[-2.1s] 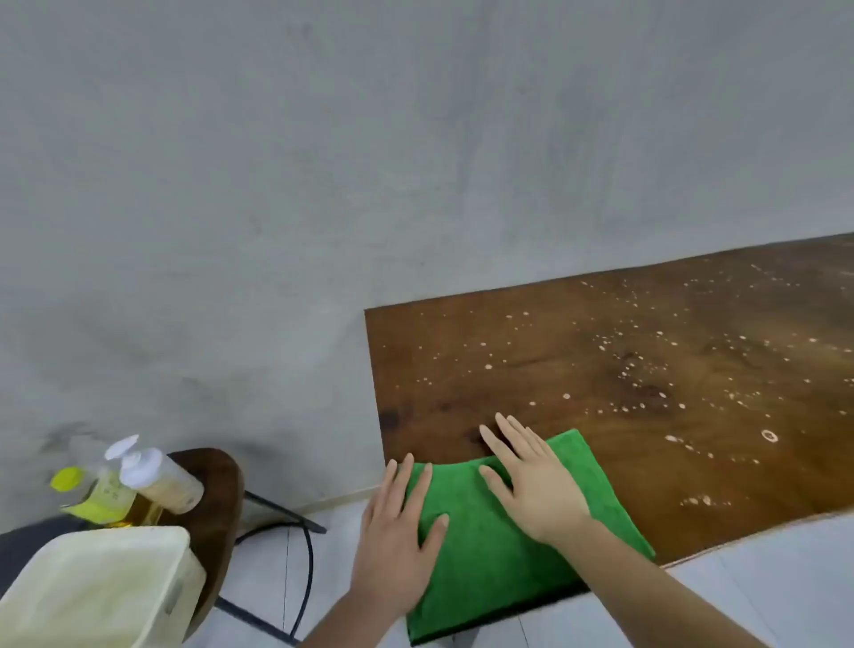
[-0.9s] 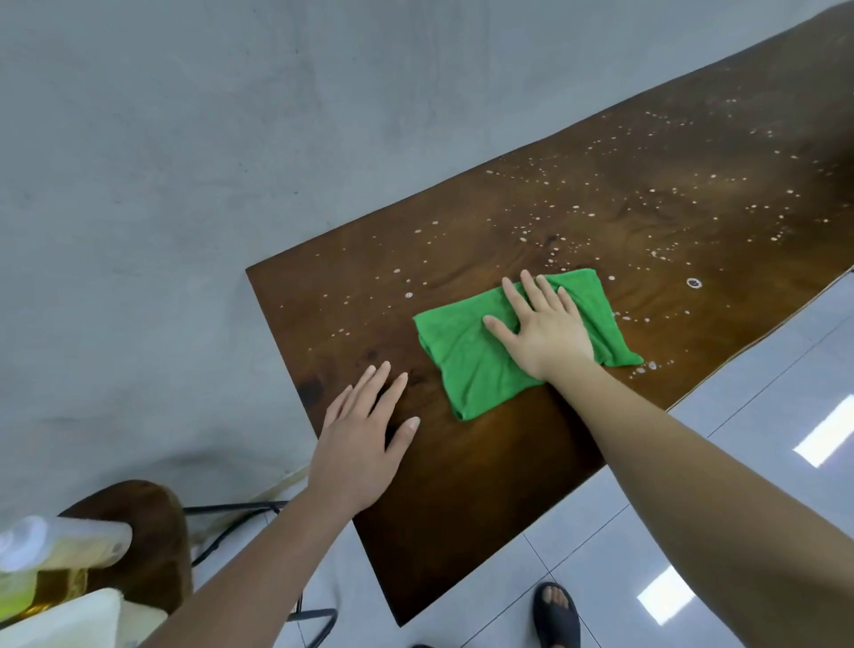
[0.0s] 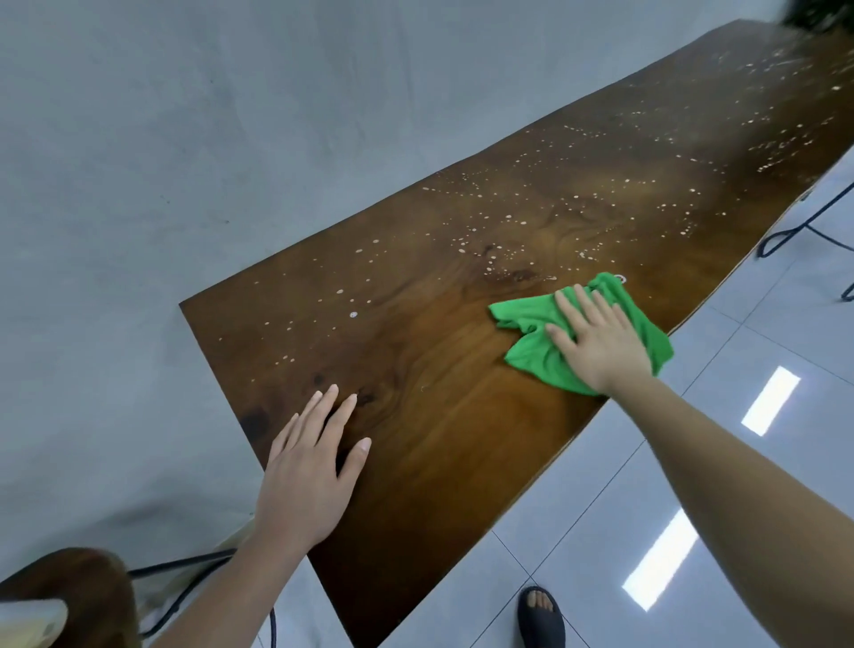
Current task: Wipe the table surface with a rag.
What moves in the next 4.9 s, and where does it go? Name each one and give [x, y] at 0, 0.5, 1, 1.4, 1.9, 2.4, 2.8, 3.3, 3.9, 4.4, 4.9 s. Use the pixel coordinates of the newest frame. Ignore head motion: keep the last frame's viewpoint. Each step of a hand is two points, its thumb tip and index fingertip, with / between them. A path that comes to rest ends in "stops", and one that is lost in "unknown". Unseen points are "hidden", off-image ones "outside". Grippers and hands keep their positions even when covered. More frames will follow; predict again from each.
green rag: [580, 334] [456, 323] [483, 311] [529, 278] [283, 337] [380, 253] [348, 265] [342, 327] [484, 338] [622, 266] [625, 219]
left hand: [367, 435]/[352, 397] [364, 434]/[352, 392] [367, 432]/[353, 389] [366, 428]/[352, 385] [362, 433]/[349, 394] [366, 429]/[349, 384] [367, 429]/[353, 384] [364, 429]/[352, 388] [403, 411]/[396, 368] [502, 328]/[493, 296] [517, 297]/[510, 266]
right hand: [547, 320]/[559, 288] [391, 318]/[412, 293] [448, 307]/[445, 275] [466, 264]/[484, 242] [221, 367]/[220, 333] [343, 255]/[351, 231] [280, 275]/[306, 244] [316, 338]/[309, 304] [444, 345]/[446, 307] [595, 256]/[602, 230] [572, 202]/[589, 188]

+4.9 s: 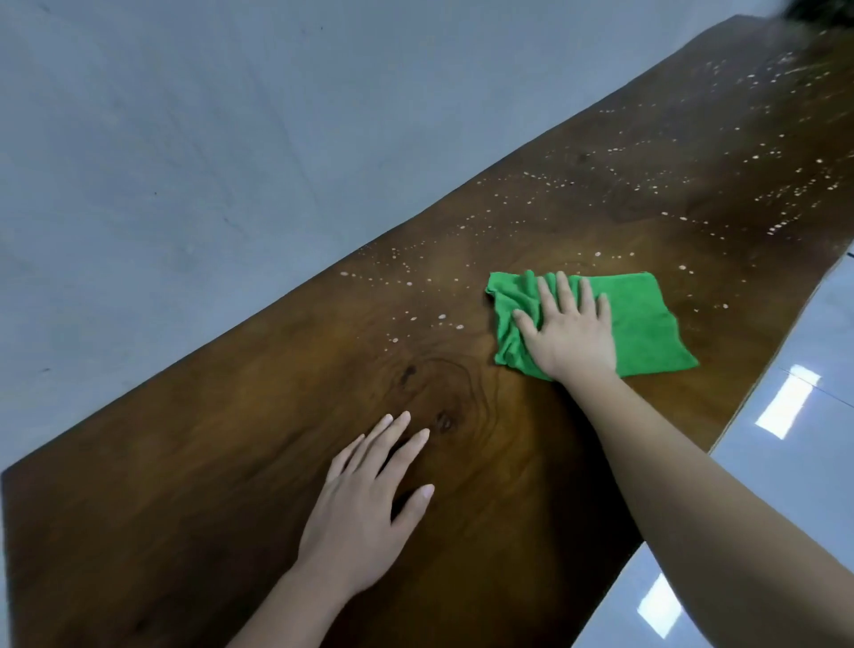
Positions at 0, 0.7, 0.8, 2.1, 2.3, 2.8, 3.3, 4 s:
green rag: [590, 325] [459, 326] [517, 309] [444, 259] [523, 230] [411, 264] [461, 305] [565, 408]
left hand: [429, 477]/[424, 419] [431, 470]/[430, 414] [431, 462]/[430, 407] [424, 411]/[418, 367] [424, 410]/[417, 366] [425, 416]/[417, 370] [423, 414]/[414, 370] [458, 416]/[449, 370]
right hand: [517, 305]/[544, 274] [425, 326]/[428, 288] [477, 305]/[485, 270] [415, 260]/[417, 234] [491, 221]/[510, 202] [353, 268]/[374, 240] [434, 311]/[430, 276] [508, 413]/[514, 362]

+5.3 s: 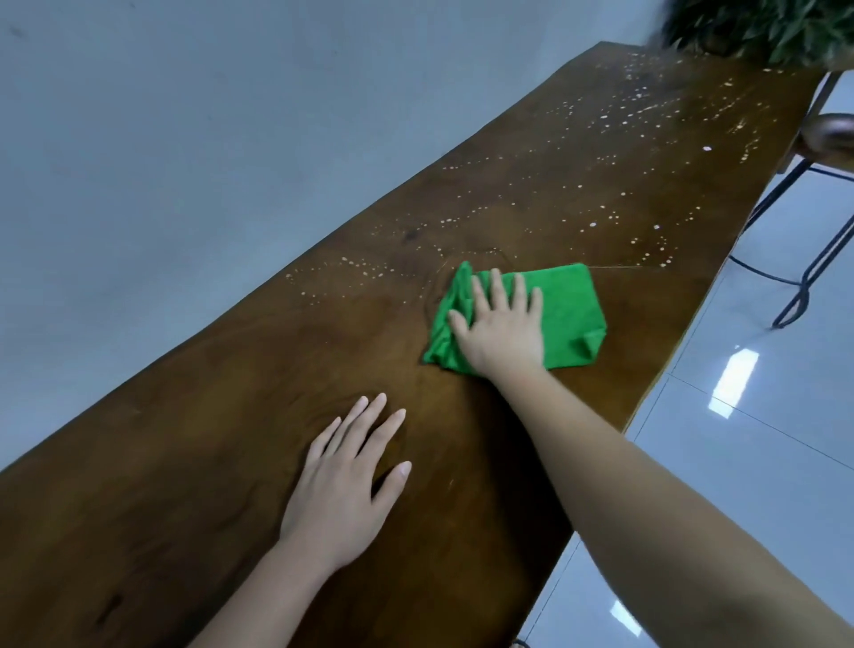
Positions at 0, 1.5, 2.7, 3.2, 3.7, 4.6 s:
green rag: [520, 318] [350, 314] [270, 321] [458, 267] [471, 343] [670, 236]
left hand: [404, 456]/[401, 403] [326, 419]/[324, 375] [305, 412]/[304, 370] [305, 412]/[307, 370] [313, 421]/[311, 377] [523, 313]/[504, 285]
right hand: [452, 306]/[479, 274] [289, 326]/[302, 291] [220, 346]/[212, 321] [423, 264]/[433, 238] [413, 345]/[434, 306] [650, 226]/[644, 204]

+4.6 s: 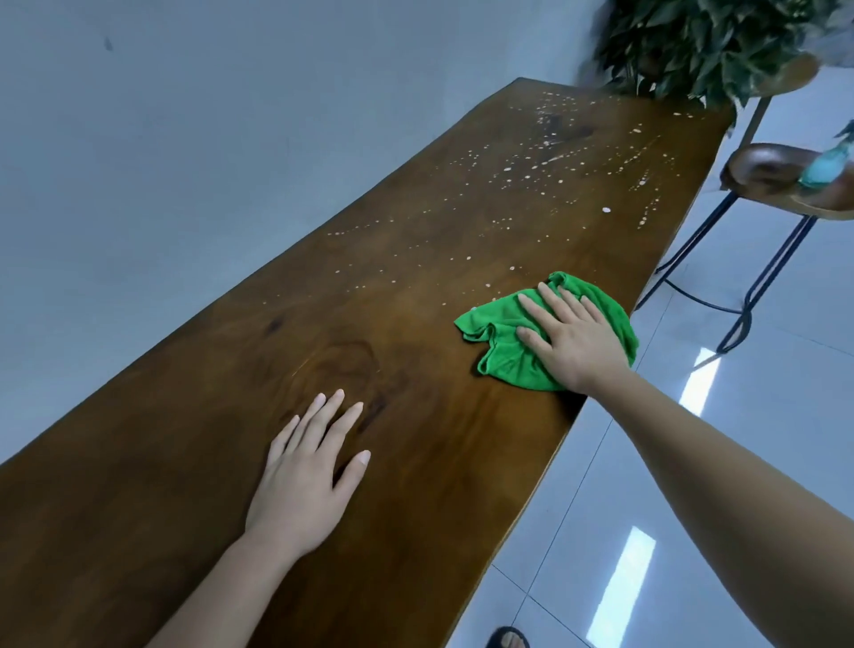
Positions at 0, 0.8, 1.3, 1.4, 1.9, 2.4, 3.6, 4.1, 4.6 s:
green rag: [547, 331] [395, 337] [525, 271] [550, 259] [424, 278] [355, 295] [345, 302] [430, 324] [475, 349]
left hand: [363, 446]/[357, 399] [365, 440]/[357, 399] [361, 432]/[355, 388] [360, 428]/[354, 383] [359, 424]/[353, 379] [350, 424]/[349, 380] [353, 425]/[349, 381] [353, 426]/[349, 384] [384, 398]/[380, 359]
right hand: [521, 323]/[523, 290] [338, 353]/[339, 318] [489, 263]/[495, 238] [511, 249]/[521, 226] [365, 273]/[384, 247] [323, 300]/[320, 272] [322, 312]/[316, 282] [378, 331]/[396, 295] [442, 346]/[449, 306]

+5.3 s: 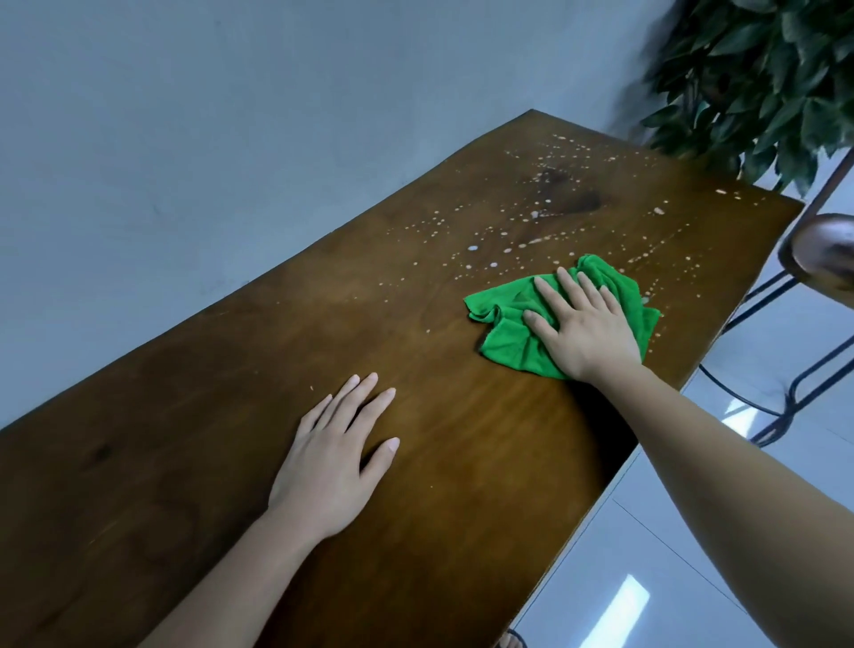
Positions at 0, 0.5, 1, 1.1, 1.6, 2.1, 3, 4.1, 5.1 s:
green rag: [563, 318] [584, 283] [457, 294] [486, 279] [481, 270] [379, 294] [299, 296] [502, 271] [261, 328]
left hand: [394, 432]/[390, 380] [401, 407]/[397, 362] [402, 408]/[398, 361] [402, 405]/[397, 358] [401, 405]/[396, 359] [401, 404]/[398, 357] [400, 408]/[392, 375] [400, 404]/[395, 357] [274, 457]/[270, 405]
right hand: [526, 307]/[540, 271] [533, 267]/[558, 242] [417, 294]/[417, 262] [451, 275]/[454, 245] [415, 260]/[440, 232] [350, 298]/[344, 269] [233, 323]/[236, 288] [458, 265]/[477, 239] [224, 340]/[220, 314]

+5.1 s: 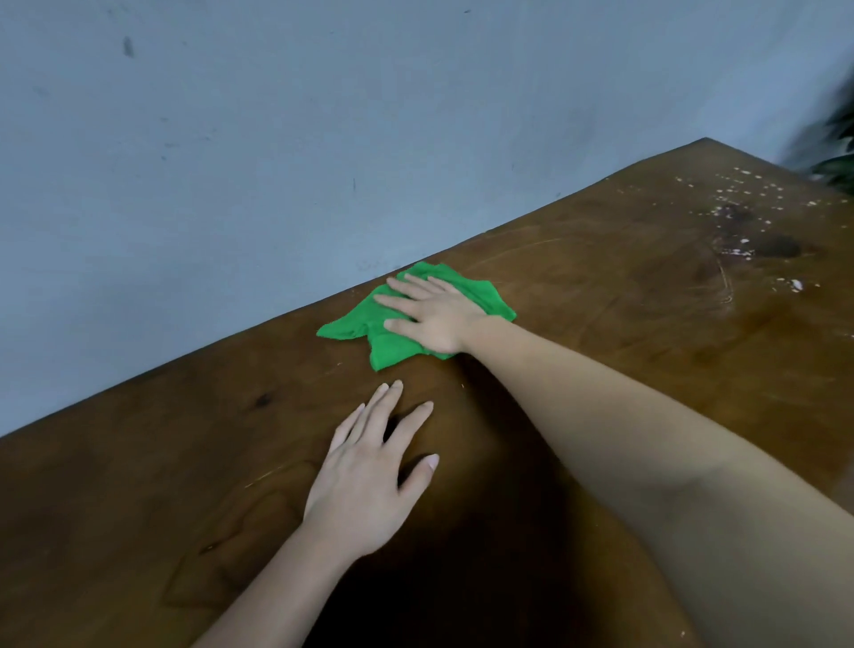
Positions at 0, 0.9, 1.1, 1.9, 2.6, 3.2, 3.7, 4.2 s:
green rag: [416, 315] [668, 359] [696, 427] outside outside [703, 270] outside outside
left hand: [433, 450]/[429, 395] [491, 441]/[480, 383] [524, 445]/[514, 384] [739, 395]/[707, 345] [771, 364]/[738, 320] [764, 361]/[734, 313] [773, 350]/[737, 308] [766, 350]/[739, 305]
right hand: [386, 320]/[378, 293] [612, 341]/[623, 309] [634, 413]/[639, 366] [845, 334]/[836, 300] outside [661, 279]/[639, 252] [838, 224]/[824, 207] [816, 261]/[805, 234]

